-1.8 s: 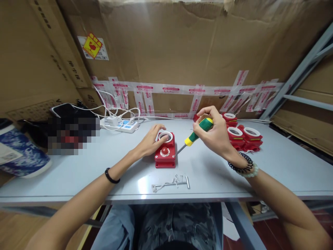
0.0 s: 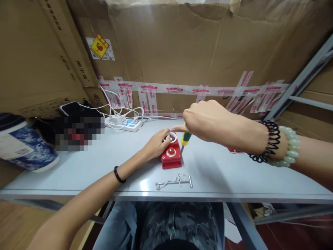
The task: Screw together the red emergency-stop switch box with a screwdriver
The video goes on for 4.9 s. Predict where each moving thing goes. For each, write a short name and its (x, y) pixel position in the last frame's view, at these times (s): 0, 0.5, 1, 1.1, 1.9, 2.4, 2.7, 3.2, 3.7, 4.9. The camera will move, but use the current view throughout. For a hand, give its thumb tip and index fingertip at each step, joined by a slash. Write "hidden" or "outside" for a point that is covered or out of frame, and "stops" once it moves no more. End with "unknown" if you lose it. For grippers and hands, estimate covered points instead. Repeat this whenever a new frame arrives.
right hand: (175, 129)/(189, 128) (179, 127)/(190, 125) (178, 127)/(183, 124) (179, 125)/(179, 123) (175, 131)/(173, 118) (176, 129)/(183, 127) (182, 132)/(175, 120) (182, 128)/(177, 113) (182, 133)/(178, 127) (181, 134)/(181, 124)

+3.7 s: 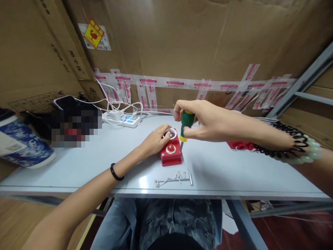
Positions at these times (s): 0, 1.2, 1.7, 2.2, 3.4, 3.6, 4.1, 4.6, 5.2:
green and yellow screwdriver: (185, 131) (187, 131) (194, 134) (197, 171) (196, 132) (195, 132) (193, 134) (187, 134) (188, 135)
small silver screw: hidden hidden (163, 155) (163, 155) (183, 154) (185, 153) (184, 152) hidden hidden
left hand: (170, 132)/(173, 133) (170, 132)/(172, 134) (170, 132)/(173, 131) (171, 132)/(172, 132) (175, 139)/(168, 135) (175, 139)/(168, 137) stops
right hand: (183, 130)/(179, 123) (183, 130)/(183, 120) (192, 123)/(189, 117) (177, 149)/(184, 152) (191, 109)/(198, 120) (190, 111)/(196, 120) (187, 114)/(194, 120) (180, 129)/(174, 114) (187, 132)/(186, 132)

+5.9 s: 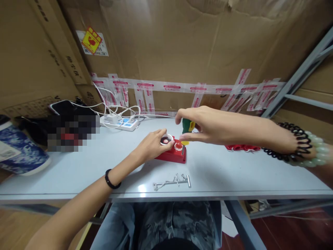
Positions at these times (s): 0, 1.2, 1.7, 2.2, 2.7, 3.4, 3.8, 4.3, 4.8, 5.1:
green and yellow screwdriver: (186, 135) (189, 134) (189, 133) (189, 133) (188, 133) (199, 133) (208, 168) (212, 182) (215, 156) (206, 159)
red switch box cover: (173, 147) (173, 147) (173, 147) (173, 147) (173, 147) (173, 147) (173, 148) (173, 146) (172, 146) (173, 140)
small silver screw: hidden hidden hidden hidden (183, 154) (183, 154) (181, 153) (181, 173) (181, 177) hidden
left hand: (173, 141)/(167, 142) (173, 141)/(166, 142) (173, 141)/(167, 142) (173, 141)/(167, 142) (173, 141)/(167, 142) (173, 141)/(166, 142) (172, 140)/(166, 142) (173, 140)/(166, 141) (173, 136)/(164, 140) (171, 131)/(166, 135)
right hand: (181, 135)/(181, 128) (187, 127)/(182, 119) (191, 130)/(182, 114) (186, 126)/(185, 119) (186, 134)/(184, 122) (193, 123)/(191, 117) (180, 151)/(188, 155) (186, 171)/(186, 173) (188, 139)/(188, 136) (177, 152)/(178, 131)

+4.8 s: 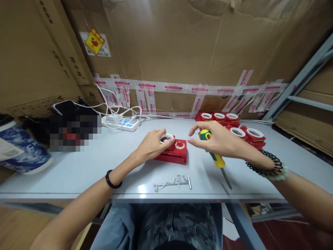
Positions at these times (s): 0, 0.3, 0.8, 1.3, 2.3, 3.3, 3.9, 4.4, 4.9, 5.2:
green and yellow screwdriver: (217, 158) (208, 161) (221, 150) (220, 151) (215, 156) hidden (205, 145) (219, 144) (210, 142) (207, 145)
red switch box cover: (173, 147) (174, 141) (195, 120) (193, 123) (186, 133) (209, 153) (187, 144) (198, 132) (191, 140) (187, 145)
white plastic ring: (166, 139) (167, 134) (192, 113) (189, 116) (182, 127) (196, 146) (180, 142) (194, 132) (183, 140) (179, 143)
small black plate with red mark: (166, 142) (166, 142) (166, 143) (132, 135) hidden (128, 138) stops
left hand: (174, 137)/(165, 141) (173, 132)/(167, 136) (172, 150)/(177, 139) (141, 136)/(139, 133) (161, 136)/(161, 121) (197, 165)/(202, 139) (179, 125)/(185, 139) (188, 143)/(192, 121) (184, 129)/(184, 142) (178, 127)/(179, 147)
right hand: (189, 140)/(190, 137) (178, 153)/(180, 132) (199, 128)/(201, 125) (197, 131)/(201, 120) (191, 145)/(193, 125) unknown

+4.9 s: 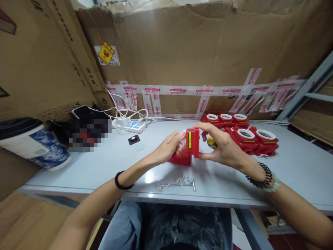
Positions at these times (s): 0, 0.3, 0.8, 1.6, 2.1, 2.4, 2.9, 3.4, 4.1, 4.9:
green and yellow screwdriver: (213, 144) (210, 146) (218, 141) (216, 140) (215, 140) (215, 140) (216, 141) (219, 140) (204, 146) (194, 155)
red switch box cover: (193, 142) (190, 147) (199, 133) (189, 145) (196, 137) (196, 137) (197, 136) (201, 134) (174, 142) (167, 131)
red switch box base: (180, 158) (180, 158) (180, 158) (180, 158) (180, 158) (180, 158) (180, 158) (180, 158) (180, 158) (173, 150)
white plastic ring: (184, 141) (180, 144) (188, 133) (179, 146) (186, 135) (185, 135) (123, 141) (122, 149) stops
left hand: (186, 130)/(187, 143) (181, 128)/(182, 149) (188, 143)/(192, 125) (182, 131)/(178, 148) (190, 149)/(191, 124) (184, 134)/(187, 127) (130, 142)/(129, 135) (175, 153)/(180, 126) (169, 152)/(180, 133) (172, 134)/(167, 123)
right hand: (197, 151)/(192, 129) (197, 153)/(187, 134) (197, 152)/(200, 122) (197, 147)/(187, 139) (196, 146)/(196, 124) (196, 147)/(196, 125) (197, 148)/(199, 122) (196, 153)/(200, 122) (190, 161)/(189, 133) (184, 160)/(179, 142)

